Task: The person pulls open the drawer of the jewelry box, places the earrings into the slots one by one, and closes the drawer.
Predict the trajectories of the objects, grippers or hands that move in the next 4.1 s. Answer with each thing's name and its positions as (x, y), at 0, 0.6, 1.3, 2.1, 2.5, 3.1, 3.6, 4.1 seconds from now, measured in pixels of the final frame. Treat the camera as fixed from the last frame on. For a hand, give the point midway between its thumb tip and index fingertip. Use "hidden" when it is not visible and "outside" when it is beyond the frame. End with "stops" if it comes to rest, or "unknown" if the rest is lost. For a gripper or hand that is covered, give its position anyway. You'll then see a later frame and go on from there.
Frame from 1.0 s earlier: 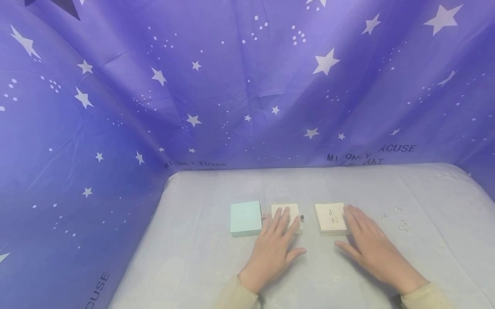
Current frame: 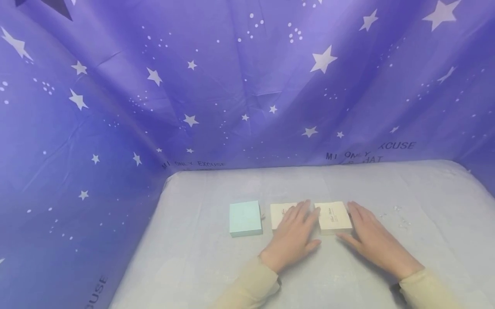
cream jewelry box with sliding drawer: (333, 217) (332, 217) (332, 216) (331, 216) (332, 218) (332, 228) (331, 237) (329, 244)
left hand: (326, 225) (331, 221) (332, 222) (333, 222) (335, 224) (336, 235) (333, 244) (330, 251)
right hand: (350, 218) (347, 220) (346, 219) (346, 220) (346, 221) (348, 232) (346, 240) (345, 248)

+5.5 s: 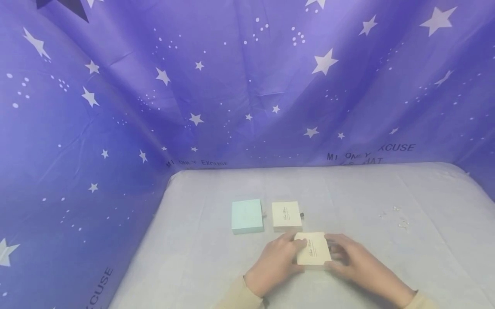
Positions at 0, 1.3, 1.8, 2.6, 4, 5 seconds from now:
right hand: (331, 252) (336, 250) (340, 250) (351, 248) (369, 241) (391, 220)

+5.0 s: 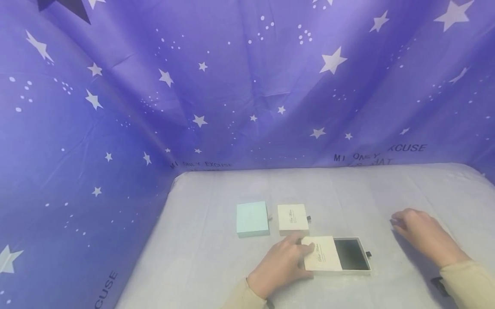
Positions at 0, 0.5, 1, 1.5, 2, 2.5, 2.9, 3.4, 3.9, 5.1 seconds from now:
small silver earring: hidden hidden hidden hidden hidden (389, 221) (386, 222) (373, 226) (365, 238) (352, 252)
right hand: (402, 224) (401, 227) (402, 223) (400, 221) (401, 220) (399, 222) (395, 225) (382, 230) (375, 242) (359, 257)

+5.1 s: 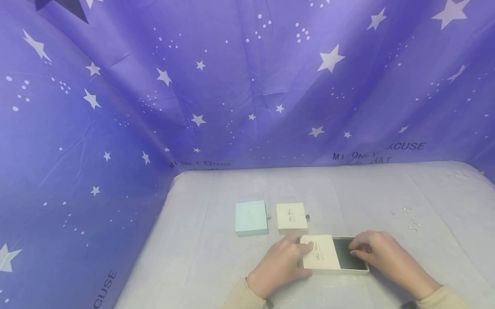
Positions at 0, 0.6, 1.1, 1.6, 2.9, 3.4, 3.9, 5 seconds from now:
small silver earring: (393, 214) (393, 214) (393, 214) (393, 214) hidden hidden (383, 215) (379, 217)
right hand: (358, 255) (355, 258) (355, 258) (358, 240) (395, 219) (396, 219) (394, 220) (388, 221)

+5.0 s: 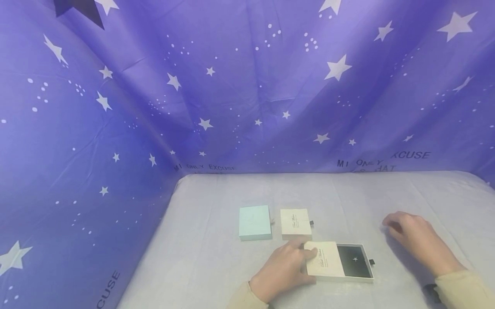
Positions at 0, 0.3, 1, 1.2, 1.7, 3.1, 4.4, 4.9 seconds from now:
small silver earring: (384, 224) (382, 225) (371, 231) (368, 234) (359, 242) (341, 254) stops
right hand: (393, 228) (392, 228) (382, 237) (379, 239) (368, 248) (347, 258) stops

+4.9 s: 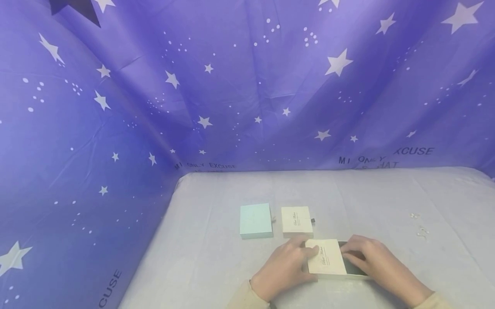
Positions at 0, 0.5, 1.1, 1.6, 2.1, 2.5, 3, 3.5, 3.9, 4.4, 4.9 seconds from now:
right hand: (348, 258) (347, 259) (353, 252) (376, 247) (379, 254) (381, 260) (379, 261) (373, 261) (369, 260) (366, 260) (360, 260)

